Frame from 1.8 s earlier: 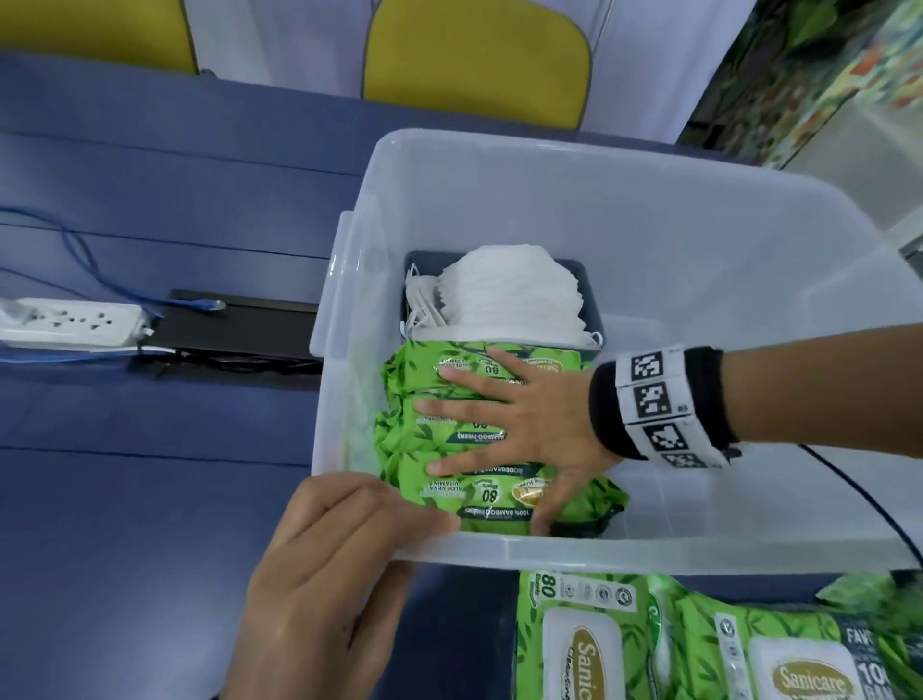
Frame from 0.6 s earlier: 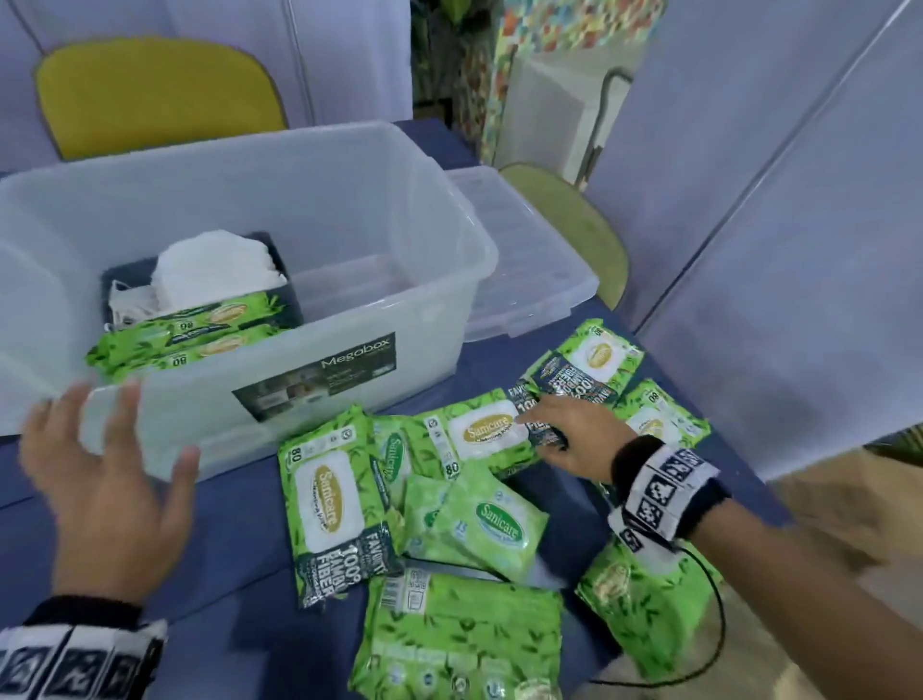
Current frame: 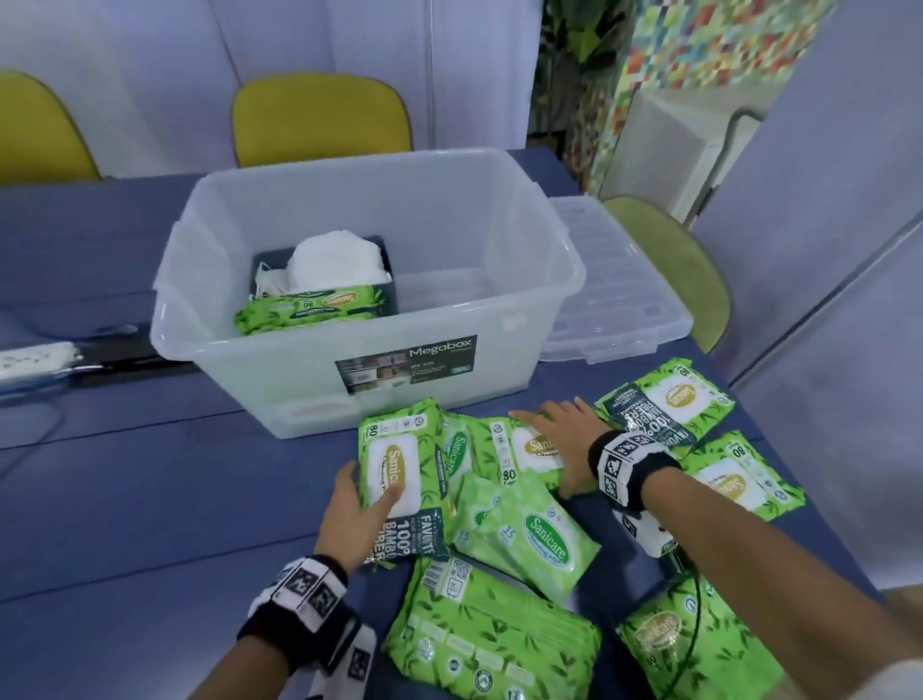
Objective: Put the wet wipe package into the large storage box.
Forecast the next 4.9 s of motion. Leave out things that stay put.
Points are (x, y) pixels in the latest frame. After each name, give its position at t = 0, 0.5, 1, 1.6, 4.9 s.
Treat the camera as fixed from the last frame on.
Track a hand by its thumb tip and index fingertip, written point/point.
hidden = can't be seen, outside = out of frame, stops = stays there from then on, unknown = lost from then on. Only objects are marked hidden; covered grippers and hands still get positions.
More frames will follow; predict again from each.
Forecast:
large green wet wipe pack: (402, 483) (408, 495) (373, 544) hidden (442, 249)
large green wet wipe pack: (531, 450) (471, 406) (397, 487) (377, 500) (443, 286)
left hand: (405, 481)/(362, 461) (417, 491)/(342, 451) (342, 498)/(342, 495) (378, 495)/(393, 496) unknown
right hand: (558, 498)/(513, 411) (485, 466)/(471, 356) (360, 496)/(411, 404) (357, 482)/(383, 473) (454, 281)/(420, 253)

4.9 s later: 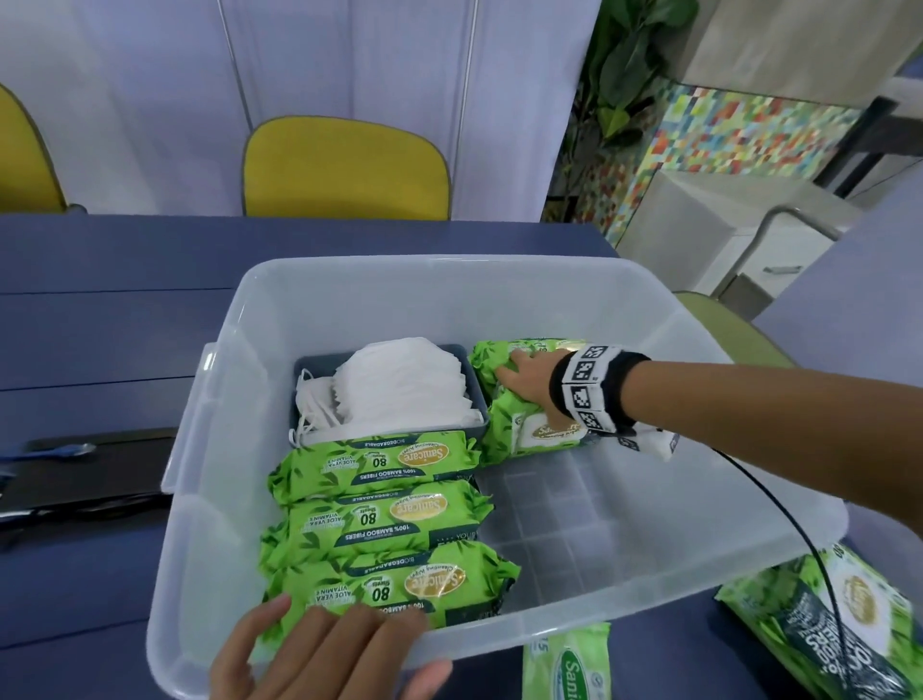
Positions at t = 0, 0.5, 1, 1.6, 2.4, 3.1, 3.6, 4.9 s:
large green wet wipe pack: (829, 618) (829, 618) (829, 618) (829, 618) (823, 611) (812, 593) outside (243, 563)

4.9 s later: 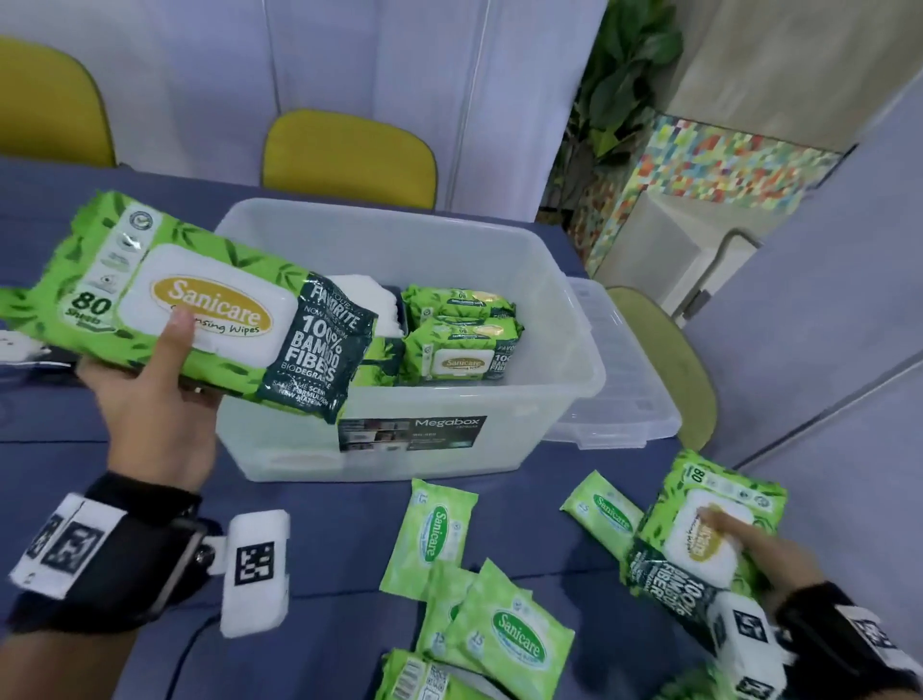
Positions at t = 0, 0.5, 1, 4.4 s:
large green wet wipe pack: (202, 307) (176, 313) hidden hidden
large green wet wipe pack: (702, 537) (472, 221) hidden (453, 353)
left hand: (183, 304)/(136, 294) (136, 309)/(108, 302) unknown
right hand: (698, 527)/(713, 535) (466, 265)/(468, 169) unknown

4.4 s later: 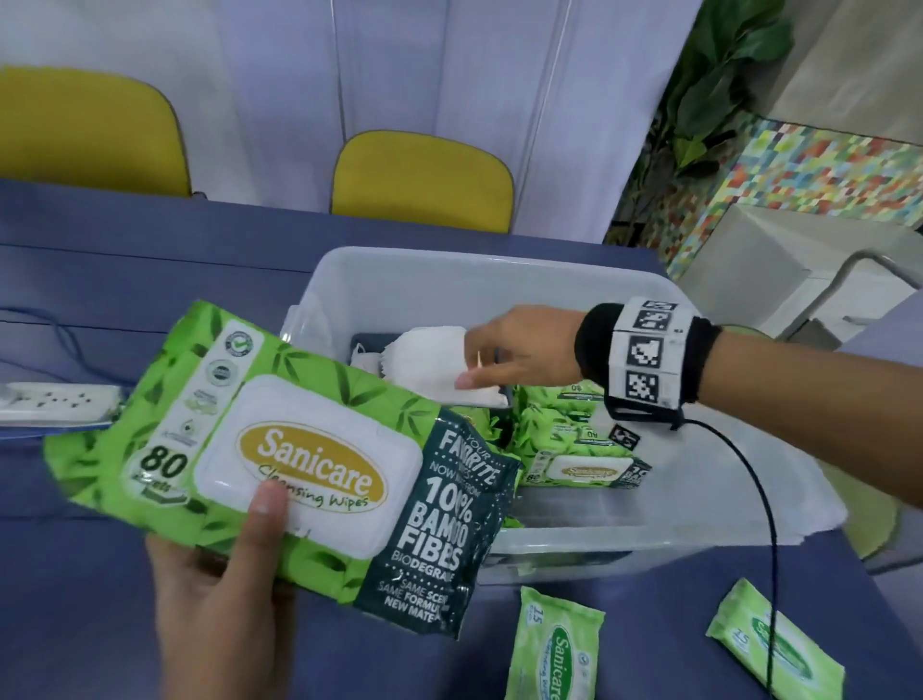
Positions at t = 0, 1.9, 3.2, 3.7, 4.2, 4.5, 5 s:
large green wet wipe pack: hidden (567, 481) hidden hidden hidden (634, 469) (634, 469)

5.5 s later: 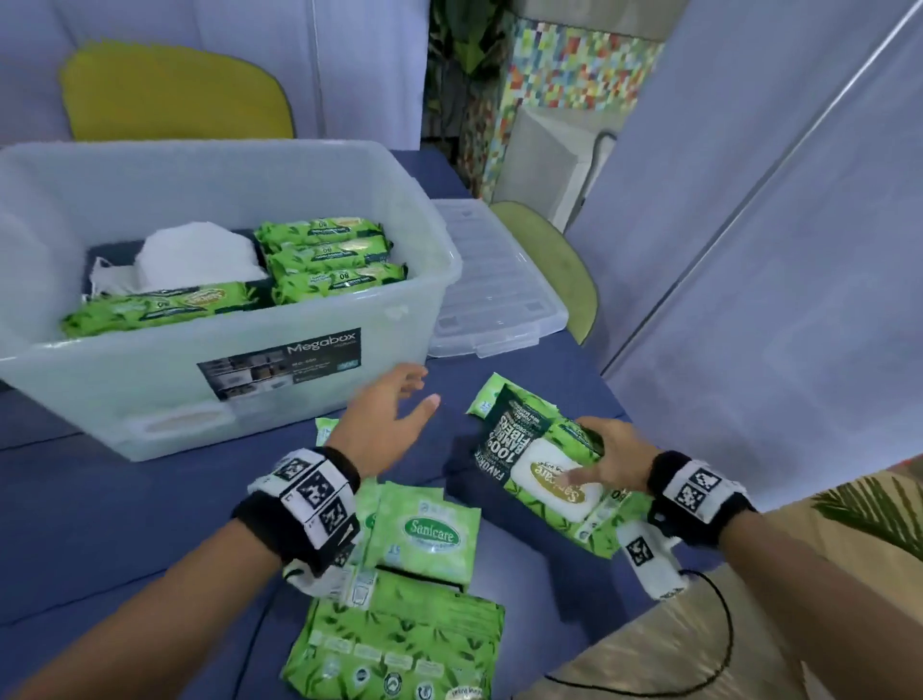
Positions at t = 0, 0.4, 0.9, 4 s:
large green wet wipe pack: (555, 465) (486, 260) (286, 214) (331, 304)
left hand: (436, 396)/(427, 377) (324, 344)/(271, 240) (267, 275)/(186, 228) (127, 344)/(115, 339)
right hand: (550, 481)/(559, 442) (467, 288)/(456, 239) (319, 183)/outside (351, 291)/(341, 277)

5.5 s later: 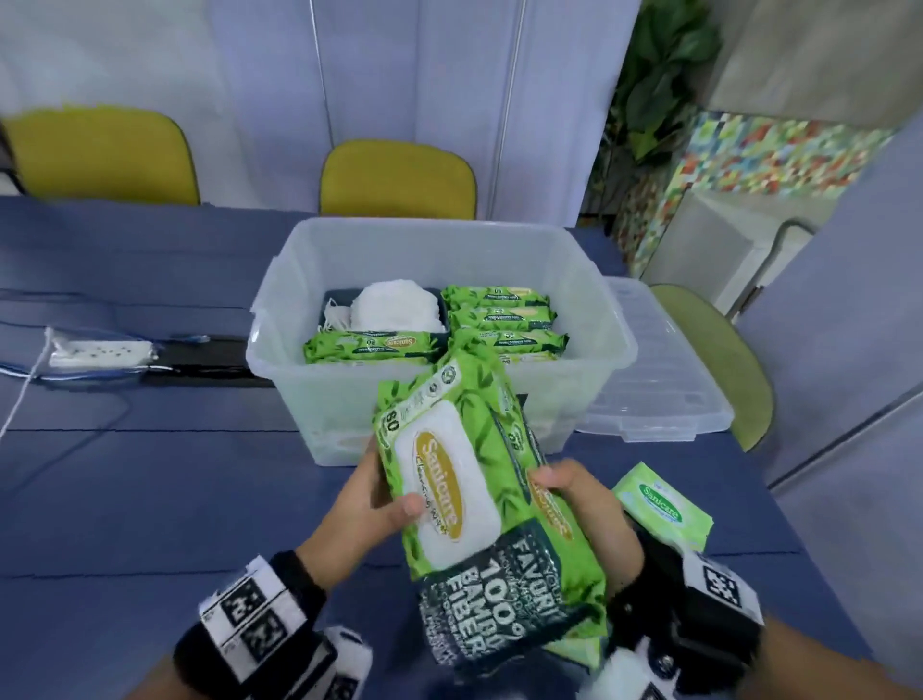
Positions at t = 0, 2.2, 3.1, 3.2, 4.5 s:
large green wet wipe pack: (483, 505) (490, 285) (510, 287) stops
small light green wipe packet: hidden hidden (550, 599) (543, 599) (492, 562)
small light green wipe packet: hidden hidden (484, 583) (486, 585) (409, 575)
left hand: (431, 519)/(419, 424) (358, 390)/(371, 365) (500, 622)/(497, 550) (503, 620)/(497, 545) (390, 531)/(420, 537)
right hand: (516, 511)/(483, 512) (513, 305)/(478, 259) (557, 655)/(567, 556) (550, 664)/(556, 564) (488, 544)/(492, 532)

